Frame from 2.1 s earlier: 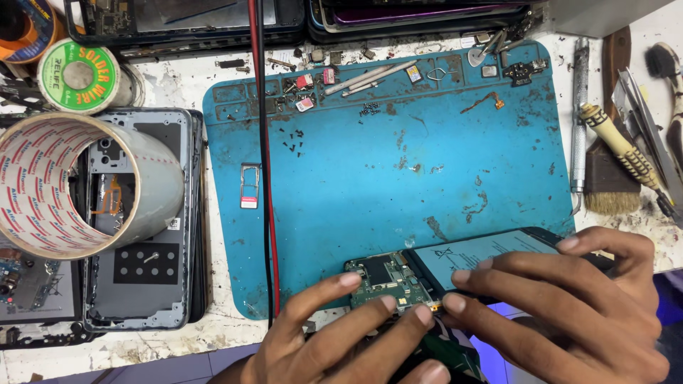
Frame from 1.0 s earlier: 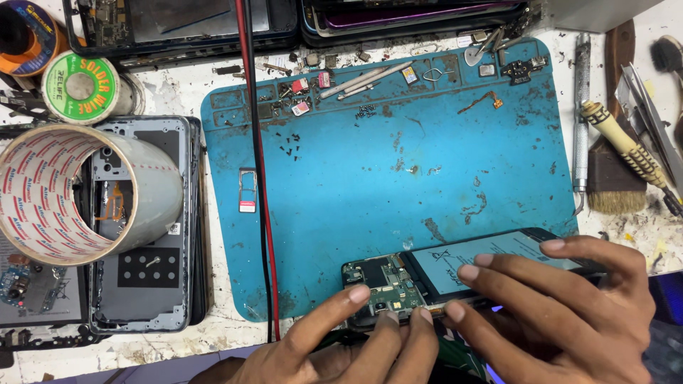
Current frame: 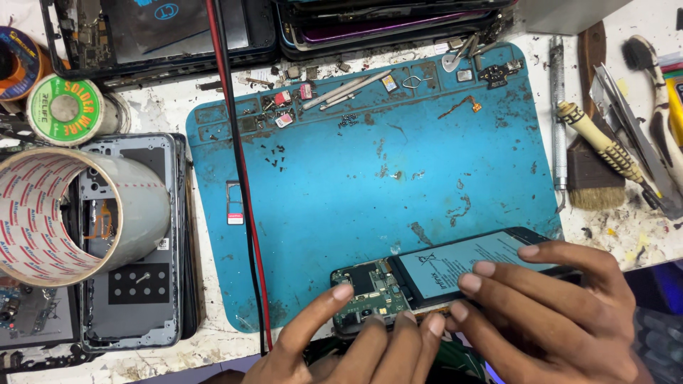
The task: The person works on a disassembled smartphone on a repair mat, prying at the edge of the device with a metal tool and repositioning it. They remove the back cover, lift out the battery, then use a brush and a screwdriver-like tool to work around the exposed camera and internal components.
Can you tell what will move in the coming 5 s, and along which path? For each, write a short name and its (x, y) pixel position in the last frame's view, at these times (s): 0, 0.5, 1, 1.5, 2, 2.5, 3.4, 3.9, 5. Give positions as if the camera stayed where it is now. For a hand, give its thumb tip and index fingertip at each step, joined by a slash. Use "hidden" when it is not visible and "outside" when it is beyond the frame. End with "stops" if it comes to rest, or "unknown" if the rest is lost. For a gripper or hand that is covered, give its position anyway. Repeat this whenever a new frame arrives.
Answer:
opened smartphone with exposed battery and circuit board: (446, 275) (421, 266) (435, 265) (447, 262) (441, 262) stops
metal tweezers: (630, 126) (630, 126) (621, 103) (603, 184) (574, 321) (573, 305) (565, 312) stops
left hand: (417, 337)/(429, 323) (368, 300)/(379, 290) (398, 307)/(409, 295) (417, 304)/(420, 297) (408, 303)/(418, 294) (405, 306)/(416, 297) stops
right hand: (453, 307)/(453, 313) (682, 148)/outside (631, 135)/(626, 112) outside (582, 332)/(601, 313) (556, 313)/(543, 299) (529, 314)/(539, 304) (519, 317)/(544, 310) (530, 311)/(538, 295)

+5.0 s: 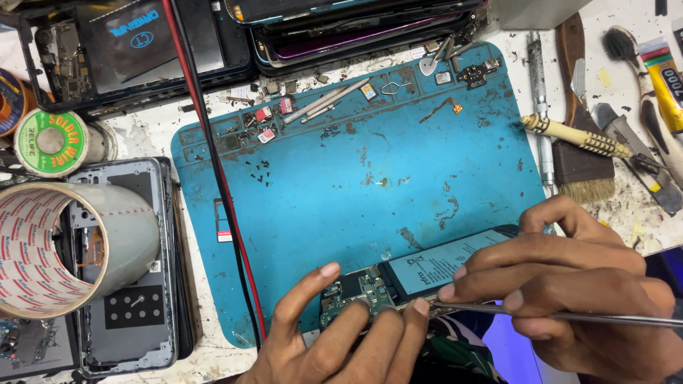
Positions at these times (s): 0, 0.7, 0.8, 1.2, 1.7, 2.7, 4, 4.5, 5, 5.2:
metal tweezers: (557, 315) (558, 320) (557, 308) (557, 307) (559, 312) (559, 318) (565, 316) (576, 336) (570, 335) (563, 335)
left hand: (407, 318)/(419, 310) (419, 320)/(422, 318) (418, 321)/(421, 322) (411, 322)/(404, 332) (414, 320)/(408, 329) (415, 322)/(425, 320) (417, 323)/(426, 318) (416, 321)/(424, 317) (415, 349)/(419, 342) (421, 353)/(426, 339)
right hand: (528, 317)/(536, 300) (509, 313)/(522, 300) (515, 296)/(527, 302) (514, 293)/(531, 298) (510, 309)/(537, 310) (506, 315)/(538, 319) (530, 316)/(548, 311) (532, 336)/(545, 326) (530, 323)/(530, 313) (516, 332)/(527, 318)

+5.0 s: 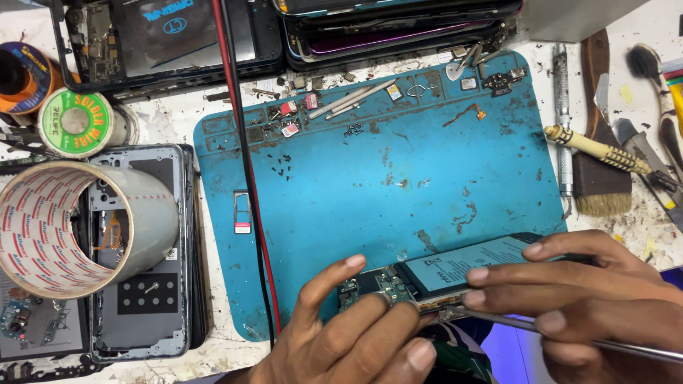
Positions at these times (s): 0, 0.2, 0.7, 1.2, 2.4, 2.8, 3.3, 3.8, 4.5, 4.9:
metal tweezers: (582, 339) (575, 339) (570, 345) (551, 352) (538, 359) (535, 357) (544, 357) (534, 358) (532, 356) (530, 354)
left hand: (422, 346)/(430, 337) (428, 351)/(436, 336) (428, 351)/(438, 338) (420, 362)/(431, 343) (403, 309)/(407, 317) (406, 309)/(406, 318) (409, 311)/(405, 320) (400, 308)/(407, 319) (409, 313)/(411, 317) (413, 330)/(414, 338)
right hand: (540, 326)/(541, 316) (526, 334)/(538, 321) (528, 327)/(511, 322) (533, 349)/(506, 331) (504, 361)/(501, 333) (508, 356)/(509, 335) (493, 346)/(479, 327) (510, 364)/(504, 333) (497, 353)/(500, 342) (490, 350)/(501, 346)

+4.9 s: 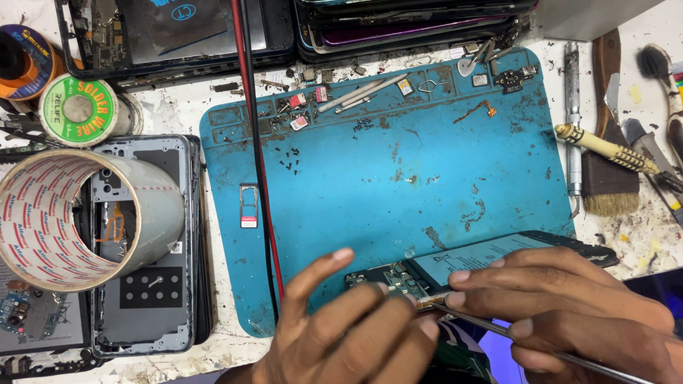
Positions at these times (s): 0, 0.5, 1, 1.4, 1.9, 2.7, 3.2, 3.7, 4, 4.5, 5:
opened smartphone with exposed battery and circuit board: (467, 266) (467, 266) (469, 266) (468, 271) (462, 281) (426, 241) (362, 240) (415, 226) (401, 221) (403, 212) (397, 230)
metal tweezers: (546, 348) (546, 347) (557, 347) (580, 345) (641, 313) (627, 341) (673, 303) (638, 269) (676, 181) (656, 131) (656, 131)
left hand: (429, 323)/(433, 330) (425, 347)/(433, 349) (446, 344)/(436, 320) (443, 343)/(437, 346) (438, 372)/(420, 351) (429, 333)/(399, 250) (365, 287)/(339, 221) (394, 213)/(393, 178) (421, 194)/(408, 165) (422, 268)/(420, 123) (414, 278)/(406, 159)
right hand: (506, 343)/(516, 340) (503, 330)/(514, 326) (527, 346)/(539, 335) (589, 336)/(534, 301) (519, 353)/(582, 358) (482, 306)/(502, 323) (538, 283)/(581, 291) (559, 294)/(586, 274) (636, 174)/(640, 157) (673, 139)/(665, 106) (548, 171)/(556, 126)

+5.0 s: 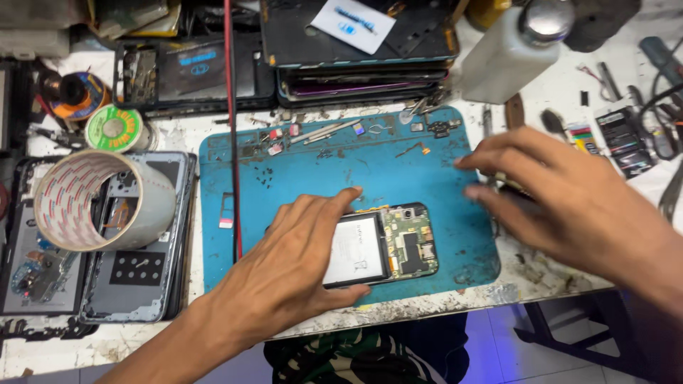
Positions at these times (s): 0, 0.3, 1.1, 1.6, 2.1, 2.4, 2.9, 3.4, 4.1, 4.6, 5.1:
opened smartphone with exposed battery and circuit board: (344, 249) (349, 255) (357, 305) (354, 308) (357, 311) (356, 316) (358, 315) (357, 316) (356, 313) (359, 314) (367, 328)
left hand: (359, 295)/(352, 189) (363, 298)/(355, 212) (370, 317)/(377, 311) (377, 328)/(381, 318) (380, 330)/(382, 321) (389, 339)/(386, 327) (388, 340)/(388, 327) (386, 340)/(388, 329) (388, 332)/(389, 326) (381, 335)/(387, 329) (409, 366)/(391, 346)
right hand: (473, 207)/(475, 171) (432, 260)/(423, 199) (433, 313)/(444, 285) (442, 326)/(432, 302) (430, 321)/(429, 301) (431, 331)/(434, 313) (432, 331)/(438, 314) (427, 329)/(430, 316) (419, 331)/(414, 315) (420, 327)/(419, 322) (453, 345)/(443, 328)

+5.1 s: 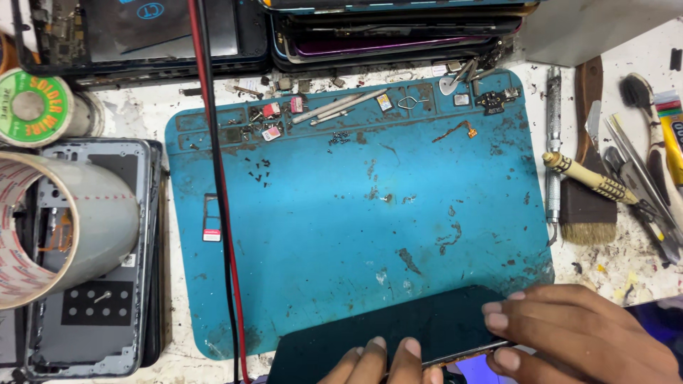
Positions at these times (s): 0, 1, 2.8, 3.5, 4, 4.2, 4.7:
opened smartphone with exposed battery and circuit board: (390, 333) (375, 298) (389, 303) (384, 299) stops
metal tweezers: (637, 169) (637, 169) hidden (485, 364) (475, 366) stops
left hand: (434, 370)/(414, 348) (401, 327)/(409, 315) (407, 340)/(406, 322) (398, 329)/(402, 323) (384, 336)/(394, 326) (383, 341)/(390, 329) (384, 342)/(393, 329)
right hand: (495, 362)/(486, 348) (467, 320)/(477, 300) unknown

